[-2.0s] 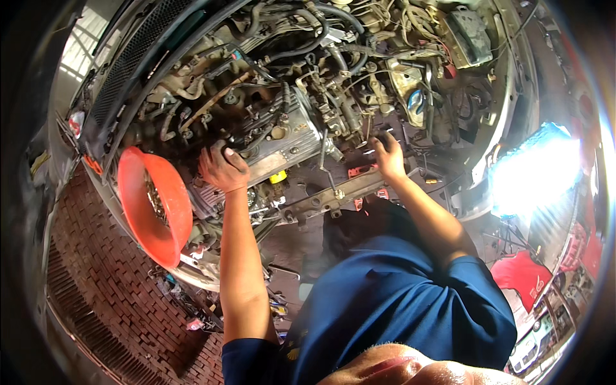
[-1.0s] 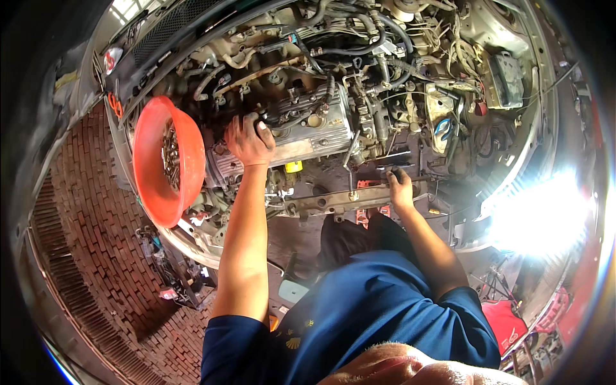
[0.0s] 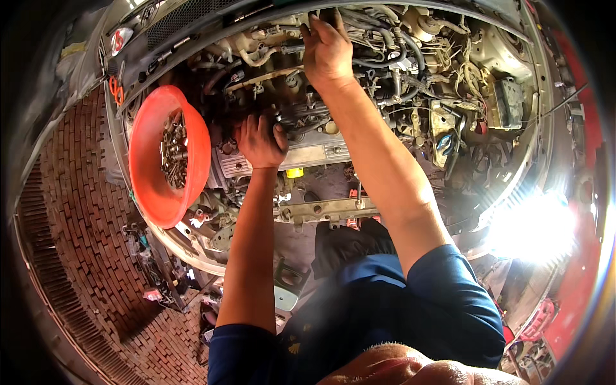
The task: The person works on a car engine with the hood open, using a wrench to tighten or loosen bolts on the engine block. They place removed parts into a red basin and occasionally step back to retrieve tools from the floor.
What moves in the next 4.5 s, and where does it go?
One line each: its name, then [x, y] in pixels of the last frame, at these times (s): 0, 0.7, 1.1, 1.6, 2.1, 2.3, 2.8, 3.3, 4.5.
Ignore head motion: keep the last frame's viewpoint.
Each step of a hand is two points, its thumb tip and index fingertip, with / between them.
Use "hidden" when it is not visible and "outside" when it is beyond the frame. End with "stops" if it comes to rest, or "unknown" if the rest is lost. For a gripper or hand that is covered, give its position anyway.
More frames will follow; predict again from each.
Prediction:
dark grey rubber engine hose: [397, 83] [397, 83] [397, 83] [399, 75] [398, 76] [395, 82] [394, 84] [388, 86] [411, 80]
right hand: [315, 20]/[322, 3] [340, 36]/[343, 25] [386, 27]/[361, 14] [403, 81]/[400, 69] [397, 89]/[405, 80] [393, 95]/[400, 89] [392, 97]/[399, 92] [387, 104]/[396, 98] [429, 77]/[438, 62]

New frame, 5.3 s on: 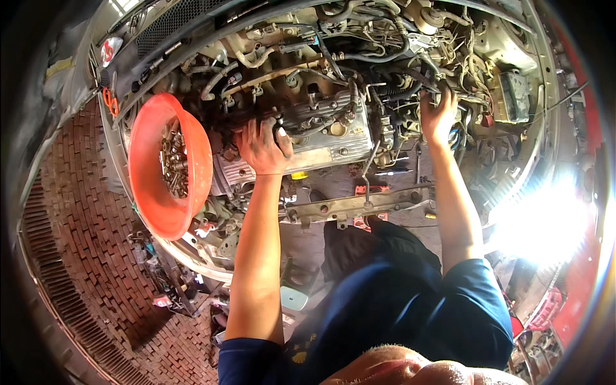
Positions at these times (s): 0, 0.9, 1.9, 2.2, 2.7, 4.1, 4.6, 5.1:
right hand: [423, 92]/[442, 84] [361, 125]/[368, 120] stops

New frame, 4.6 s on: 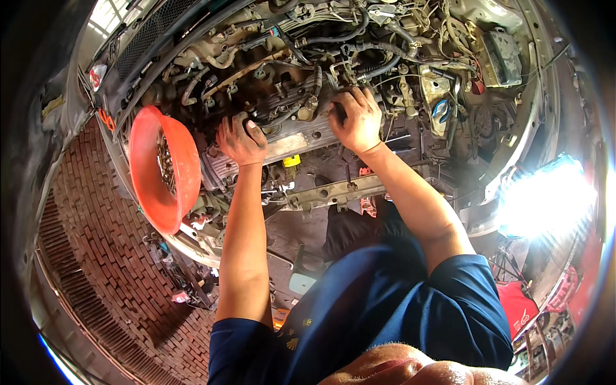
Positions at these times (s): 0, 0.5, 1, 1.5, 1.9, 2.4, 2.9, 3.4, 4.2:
left hand: [252, 118]/[247, 114] [253, 118]/[246, 113] [254, 118]/[248, 113] [258, 117]/[248, 112] [259, 116]/[249, 112] [261, 118]/[249, 110] [260, 117]/[250, 111] [261, 117]/[248, 110] [266, 116]/[251, 110]

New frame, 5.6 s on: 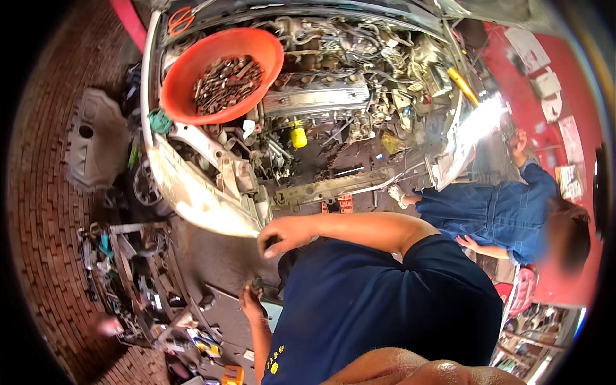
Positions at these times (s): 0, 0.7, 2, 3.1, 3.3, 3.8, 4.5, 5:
left hand: [244, 287]/[250, 284] [253, 270]/[268, 277] [134, 332]/[144, 327] [134, 339]/[138, 335] [133, 339]/[134, 334] [128, 338]/[131, 335] [211, 340]/[218, 340] [203, 340]/[209, 339]
right hand: [269, 258]/[268, 255] [226, 331]/[245, 354] [122, 342]/[149, 366] [126, 373]/[157, 383] [126, 373]/[152, 381] [117, 365]/[150, 378] [157, 236]/[167, 238] [202, 224]/[209, 221]

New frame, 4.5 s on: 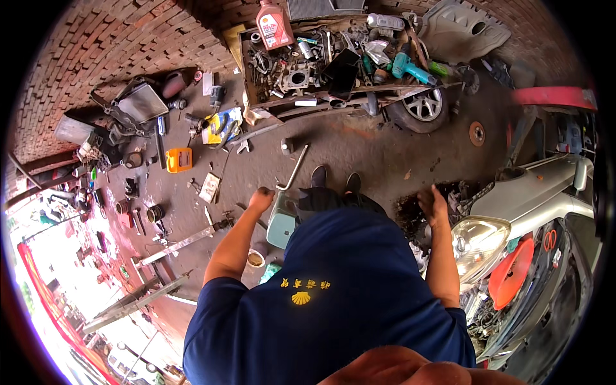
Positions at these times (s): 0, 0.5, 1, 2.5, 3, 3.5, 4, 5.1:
left hand: [274, 189]/[272, 193] [271, 177]/[270, 180] [275, 185]/[274, 188] [297, 158]/[295, 165] [292, 175]/[291, 181] [285, 214]/[283, 218] [290, 225]/[289, 228] [366, 260]/[368, 259]
right hand: [434, 187]/[424, 189] [423, 221]/[421, 223] [424, 212]/[423, 214] [412, 9]/[415, 1] [383, 63]/[384, 51] [413, 185]/[415, 180] [419, 199]/[419, 203] [352, 110]/[350, 105]

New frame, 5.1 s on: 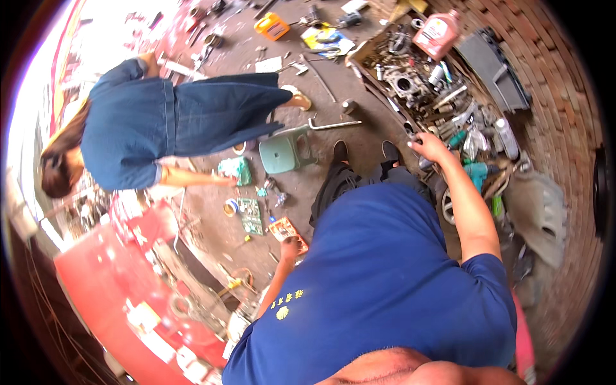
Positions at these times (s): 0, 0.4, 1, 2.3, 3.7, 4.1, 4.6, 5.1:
left hand: [295, 235]/[298, 236] [340, 256]/[340, 258] [325, 249]/[329, 249] [328, 255]/[333, 254] [320, 251]/[325, 250] [314, 253]/[318, 251] [309, 251]/[314, 249] [304, 252]/[307, 249]
right hand: [409, 145]/[414, 140] [415, 135]/[416, 135] [416, 123]/[421, 125] [334, 97]/[340, 96] [329, 107]/[338, 103] [344, 109]/[350, 108] [349, 110]/[355, 110] [357, 116]/[363, 117]

